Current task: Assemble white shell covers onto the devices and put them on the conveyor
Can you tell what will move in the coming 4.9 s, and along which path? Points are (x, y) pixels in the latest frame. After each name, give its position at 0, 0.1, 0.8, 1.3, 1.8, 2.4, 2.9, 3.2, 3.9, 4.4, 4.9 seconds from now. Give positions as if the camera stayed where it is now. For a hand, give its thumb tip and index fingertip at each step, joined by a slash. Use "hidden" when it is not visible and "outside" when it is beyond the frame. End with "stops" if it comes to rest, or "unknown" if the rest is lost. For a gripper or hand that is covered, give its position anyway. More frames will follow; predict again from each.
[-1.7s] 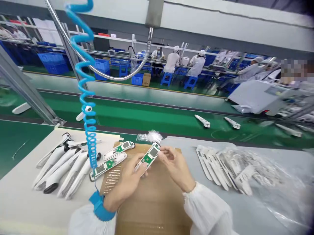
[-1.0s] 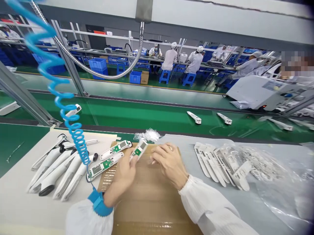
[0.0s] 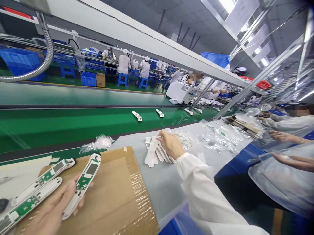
white device with circuit board: (83, 183) (93, 173) (123, 179) (125, 181) (119, 195) (85, 196) (30, 129) outside stops
white device with circuit board: (137, 116) (137, 116) (137, 116) (137, 116) (137, 116) (137, 116) (137, 116) (98, 118) (81, 172) (60, 177) (73, 185)
white shell cover: (153, 150) (144, 147) (124, 185) (130, 180) (126, 193) (105, 191) hidden hidden hidden hidden hidden
left hand: (75, 181)/(81, 180) (85, 180)/(88, 173) (119, 183)/(122, 173) (127, 191)/(126, 175) (123, 201)/(118, 194) (122, 185)/(122, 173) (57, 134)/(54, 134) (53, 150)/(56, 146) (97, 170)/(103, 167) (78, 174)/(81, 182) (81, 186)/(86, 192)
right hand: (158, 138)/(158, 138) (158, 140)/(157, 140) (132, 177)/(128, 174) (142, 157)/(129, 164) (139, 162)/(132, 176) (125, 171)/(115, 175) (116, 133)/(118, 134) (106, 122)/(109, 120) (114, 155)/(111, 151) (106, 148)/(107, 151) (153, 142)/(148, 142)

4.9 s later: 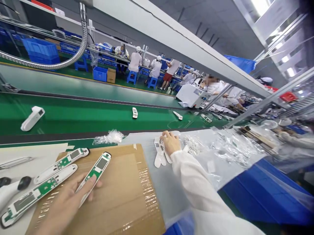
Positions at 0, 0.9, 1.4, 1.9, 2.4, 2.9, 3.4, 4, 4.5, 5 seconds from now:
white device with circuit board: (96, 174) (116, 176) (127, 182) (138, 188) (112, 180) (42, 109) outside stops
white device with circuit board: (135, 113) (135, 113) (135, 113) (135, 113) (135, 113) (135, 113) (95, 104) (97, 166) (83, 163) (72, 189)
white shell cover: (159, 154) (122, 180) (120, 185) (126, 188) (115, 180) hidden hidden hidden hidden hidden
left hand: (98, 176)/(99, 182) (108, 179)/(107, 171) (113, 185)/(112, 175) unknown
right hand: (164, 142)/(159, 142) (125, 171)/(125, 166) (131, 180)/(124, 174) (138, 159)/(126, 170) (128, 165)/(116, 168) (129, 154)/(129, 152) (116, 134)/(113, 134) (122, 150)/(120, 145) (112, 161)/(110, 169) (145, 134)/(140, 132)

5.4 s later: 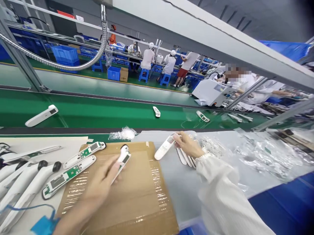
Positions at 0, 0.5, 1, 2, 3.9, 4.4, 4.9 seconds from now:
white device with circuit board: (119, 164) (139, 165) (136, 168) (87, 111) outside stops
white device with circuit board: (156, 112) (156, 112) (156, 112) (156, 112) hidden (122, 170) (131, 163)
white shell cover: (165, 147) (138, 167) (138, 170) hidden hidden hidden hidden
white shell cover: hidden hidden hidden hidden (193, 147) (193, 150) (132, 167)
left hand: (120, 161)/(122, 157) (138, 167)/(139, 159) (135, 173)/(132, 165) (87, 124)/(88, 124) unknown
right hand: (173, 136)/(171, 137) (143, 163)/(141, 154) (148, 152)/(138, 160) (143, 121)/(144, 120) (193, 142)/(187, 139) (194, 147)/(194, 148) (136, 163)/(133, 157)

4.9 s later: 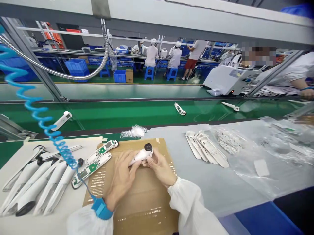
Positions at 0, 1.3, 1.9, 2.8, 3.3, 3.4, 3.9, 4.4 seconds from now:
white device with circuit board: (141, 155) (126, 168) (111, 129) (76, 118) stops
white device with circuit board: (180, 109) (180, 109) (180, 109) (130, 146) (124, 155) (110, 150) (106, 157) (124, 164)
white shell cover: (143, 161) (128, 171) hidden hidden hidden hidden hidden hidden
left hand: (140, 160)/(141, 152) (142, 170)/(141, 159) (113, 133)/(113, 129) (129, 149)/(128, 145) (129, 157)/(129, 166) (122, 153)/(122, 163) (114, 166)/(112, 179) (126, 165)/(128, 180)
right hand: (147, 156)/(144, 152) (143, 161)/(137, 158) (155, 133)/(156, 133) (142, 134)/(137, 132) (140, 152)/(138, 157) (140, 149)/(139, 155) (163, 128)/(161, 126) (212, 143)/(213, 143)

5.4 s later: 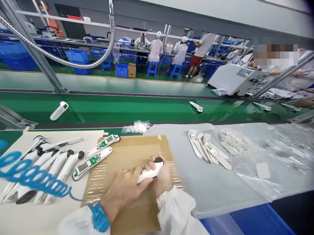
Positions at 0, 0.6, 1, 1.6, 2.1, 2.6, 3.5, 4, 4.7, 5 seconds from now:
white device with circuit board: (150, 171) (137, 161) (103, 109) (83, 110) stops
white device with circuit board: (103, 145) (103, 145) (103, 145) (116, 148) (110, 143) (119, 158) (121, 159) (137, 150) (146, 159) (132, 156)
white shell cover: (150, 174) (142, 165) hidden hidden hidden hidden hidden hidden hidden hidden
white shell cover: hidden hidden hidden hidden hidden (196, 143) (183, 131) (149, 151) (147, 162) (134, 159)
left hand: (148, 178)/(144, 173) (144, 165)/(143, 155) (103, 115)/(105, 112) (115, 148)/(111, 149) (112, 142)/(113, 143) (125, 153)/(124, 160) (124, 154)/(125, 153) (135, 155)/(136, 149) (146, 167)/(137, 165) (146, 159)/(143, 146)
right hand: (163, 147)/(154, 159) (152, 151)/(143, 155) (166, 159)/(164, 159) (128, 149)/(127, 148) (141, 131)/(140, 133) (192, 133)/(188, 130) (188, 120)/(188, 122) (149, 153)/(147, 148) (157, 138)/(149, 149) (149, 146)/(141, 150)

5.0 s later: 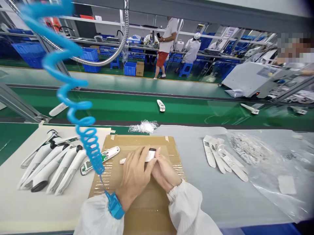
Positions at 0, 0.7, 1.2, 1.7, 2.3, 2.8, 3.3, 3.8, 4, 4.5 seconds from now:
white device with circuit board: (140, 158) (113, 106) (97, 103) stops
white device with circuit board: (161, 106) (161, 106) (139, 102) (131, 145) (130, 148) (145, 159) (159, 155) (153, 157) (157, 165) (126, 170)
white shell cover: hidden hidden hidden (209, 151) (209, 151) (210, 146) (156, 153) (152, 156) (156, 164) (135, 166)
left hand: (152, 160)/(149, 147) (113, 114)/(114, 109) (117, 126)/(119, 124) (142, 148)/(145, 149) (130, 153)/(129, 161) (139, 159)/(139, 162) (148, 153)/(149, 144) (151, 161)/(149, 150) (153, 171)/(147, 164) (149, 161)/(151, 153)
right hand: (156, 147)/(148, 150) (159, 125)/(160, 124) (147, 108)/(148, 105) (152, 139)/(150, 138) (155, 125)/(156, 123) (206, 133)/(206, 132) (159, 146)/(153, 142) (160, 139)/(151, 144) (165, 139)/(157, 150) (149, 154)/(142, 154)

